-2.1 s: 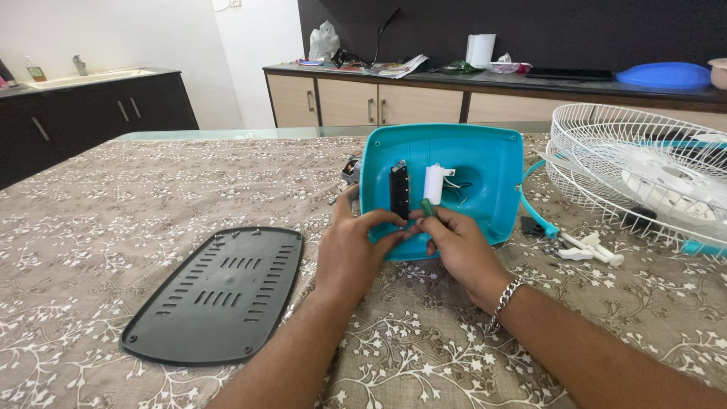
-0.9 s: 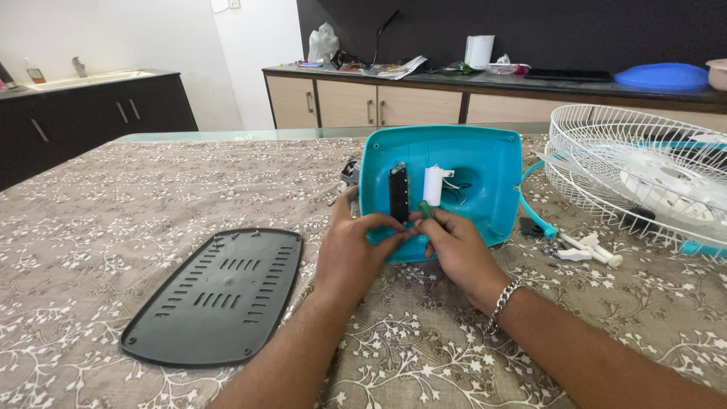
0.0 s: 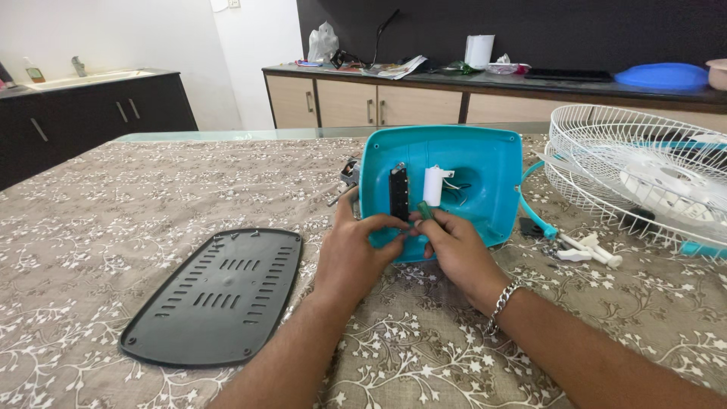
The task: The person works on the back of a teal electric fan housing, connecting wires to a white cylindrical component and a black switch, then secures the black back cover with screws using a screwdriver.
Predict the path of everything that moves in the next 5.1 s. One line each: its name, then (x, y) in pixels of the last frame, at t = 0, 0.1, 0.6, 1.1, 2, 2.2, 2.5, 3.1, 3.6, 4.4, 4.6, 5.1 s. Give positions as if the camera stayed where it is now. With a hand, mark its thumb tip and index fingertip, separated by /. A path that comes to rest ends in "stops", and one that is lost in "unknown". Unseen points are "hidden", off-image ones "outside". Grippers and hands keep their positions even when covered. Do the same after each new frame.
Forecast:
green screwdriver: (425, 212) (425, 213) (424, 213) (424, 212) (451, 213) (460, 203) (462, 193) (452, 206) (448, 213) (442, 216) (440, 222) (421, 217)
left hand: (402, 245)/(401, 226) (402, 242)/(400, 226) (403, 242)/(399, 227) (402, 242)/(395, 226) (401, 234)/(374, 187) (405, 244)/(384, 198) (407, 250)/(379, 200) (417, 228)/(388, 188) (409, 226)/(381, 189) stops
right hand: (421, 221)/(408, 221) (422, 220)/(409, 220) (420, 222)/(407, 222) (421, 223)/(409, 221) (464, 190)/(435, 193) (464, 188)/(447, 193) (449, 200)/(449, 189) (431, 216)/(445, 201) (428, 224)/(441, 207) (423, 226)/(437, 204) (418, 232)/(435, 214) (413, 227)/(417, 198)

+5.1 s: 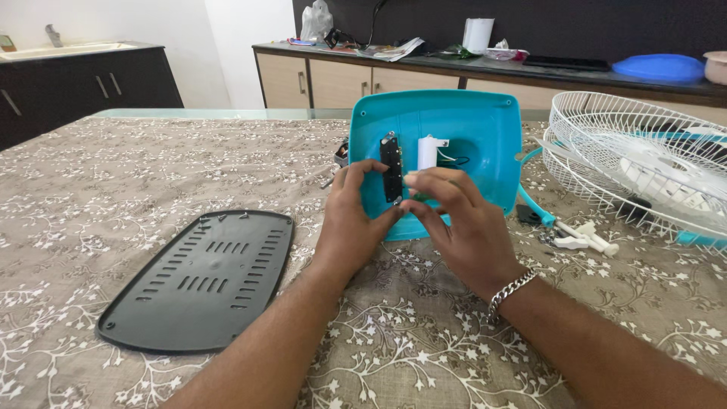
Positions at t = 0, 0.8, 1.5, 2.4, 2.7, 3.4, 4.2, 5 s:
black vented cover: (204, 279) (204, 279) (204, 279) (204, 279) (204, 279) (204, 279) (214, 277) (219, 276)
green screwdriver: (418, 197) hidden hidden (423, 180) (455, 170) (517, 151) (519, 226) (662, 294)
left hand: (403, 210)/(379, 166) (397, 217)/(378, 167) (394, 205)/(374, 165) (387, 212)/(372, 171) (386, 213)/(370, 170) (375, 209)/(368, 181) (213, 232)/(198, 217) (199, 230)/(182, 214)
right hand: (409, 208)/(415, 176) (398, 232)/(376, 209) (412, 234)/(385, 199) (423, 236)/(385, 215) (409, 234)/(379, 218) (427, 200)/(435, 156) (429, 244)/(425, 237) (502, 269)/(519, 258)

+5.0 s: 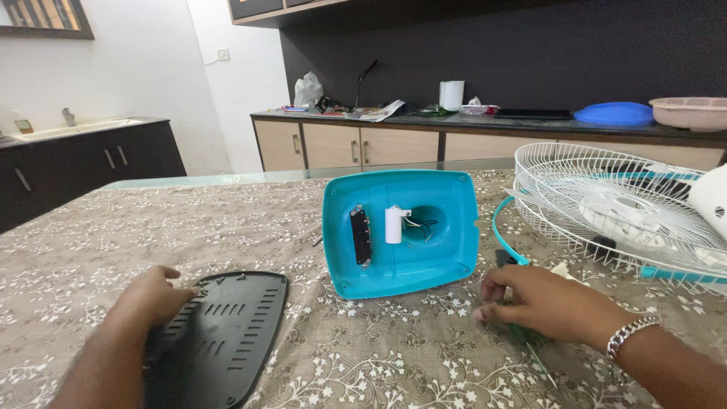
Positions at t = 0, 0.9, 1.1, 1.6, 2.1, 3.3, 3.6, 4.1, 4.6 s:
black vented cover: (214, 341) (258, 363) (296, 369) (358, 372) stops
green screwdriver: (527, 343) (522, 309) stops
left hand: (195, 296)/(179, 281) (241, 305)/(246, 282) (285, 308)/(288, 284) (374, 308)/(372, 287) (382, 335)/(370, 323) (414, 272)/(407, 272) (432, 276)/(417, 258) (398, 344)/(388, 318) (379, 340)/(379, 332)
right hand: (476, 318)/(493, 305) (503, 306)/(514, 288) (462, 302)/(476, 291) (401, 365)/(397, 314) (400, 331)/(403, 322) (428, 250)/(420, 259) (437, 267)/(417, 271) (451, 254)/(452, 272) (452, 258)/(450, 274)

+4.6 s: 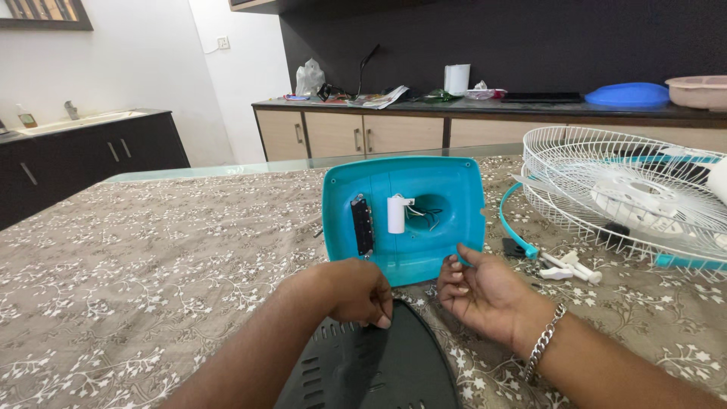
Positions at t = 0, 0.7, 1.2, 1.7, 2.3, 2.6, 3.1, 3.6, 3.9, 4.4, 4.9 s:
black vented cover: (361, 373) (361, 373) (361, 373) (361, 373) (361, 373) (361, 373) (361, 373) (361, 373) (342, 362) (337, 349) (408, 193)
left hand: (383, 327)/(383, 320) (436, 260)/(441, 244) (393, 313)/(376, 303) (391, 320)/(381, 306) (414, 293)/(413, 280) (441, 270)/(438, 245) (420, 277)/(414, 260) (390, 295)/(378, 291) (295, 332)/(286, 312) (281, 284)/(284, 286) (353, 194)/(371, 178)
right hand: (459, 244)/(457, 261) (449, 252)/(438, 261) (447, 250)/(448, 266) (445, 254)/(447, 272) (447, 253)/(435, 270) (446, 250)/(446, 264) (514, 259)/(537, 279) (536, 288)/(552, 296) (538, 290)/(542, 287) (531, 269)/(543, 276) (512, 189)/(481, 217)

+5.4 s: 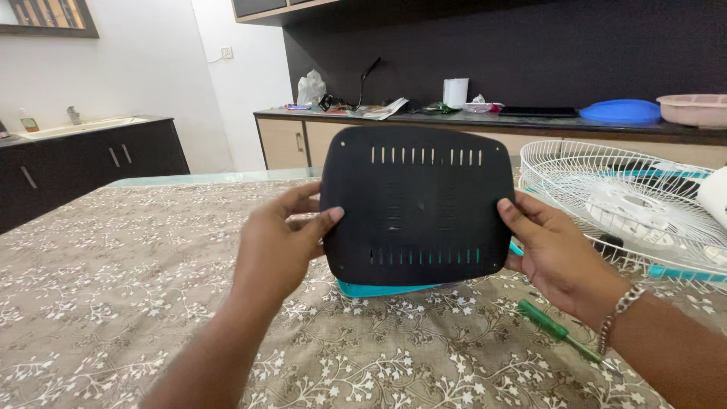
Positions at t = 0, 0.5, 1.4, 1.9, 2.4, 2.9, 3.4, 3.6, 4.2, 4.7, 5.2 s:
black vented cover: (417, 206) (408, 229) (390, 240) (399, 234) (401, 237) (398, 242) stops
left hand: (338, 214)/(325, 187) (337, 235)/(322, 221) (310, 230)/(309, 214) (322, 223)/(321, 201) (322, 226)/(323, 203) (323, 214)/(325, 220) (333, 210)/(340, 217) (333, 208)/(338, 214) (355, 195)/(343, 187) (414, 184)/(395, 151) (450, 221)/(445, 178)
right hand: (506, 202)/(483, 203) (483, 226)/(486, 220) (463, 229)/(477, 232) (478, 219)/(486, 223) (477, 220)/(482, 214) (472, 211)/(460, 209) (467, 214)/(462, 211) (452, 218)/(459, 211) (475, 211)/(481, 202) (570, 306)/(586, 304) (573, 322)/(597, 333)

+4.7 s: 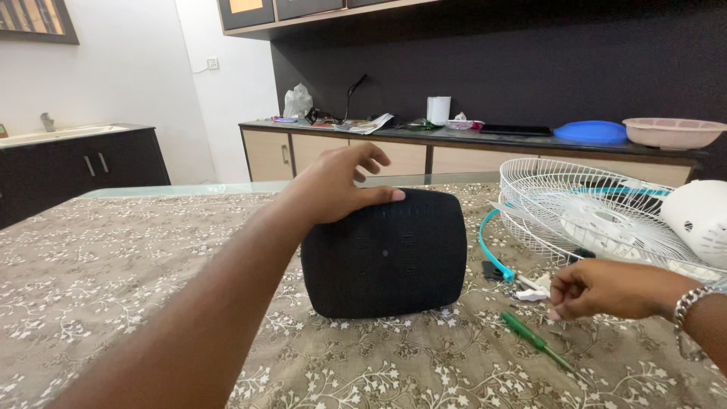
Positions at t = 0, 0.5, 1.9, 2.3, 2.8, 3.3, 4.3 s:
green screwdriver: (534, 339) (534, 339) (534, 339) (534, 339) (534, 339) (497, 273) (478, 221)
left hand: (398, 197)/(380, 165) (432, 234)/(428, 192) (428, 230)/(416, 189) (429, 231)/(419, 193) (433, 233)/(455, 188) (449, 221)/(448, 195) (445, 210)/(447, 197)
right hand: (548, 316)/(563, 315) (550, 332)/(573, 342) (452, 208)/(447, 207) (447, 208)/(460, 214) (486, 325)/(506, 320) (488, 269)/(490, 272) (471, 227)/(475, 209)

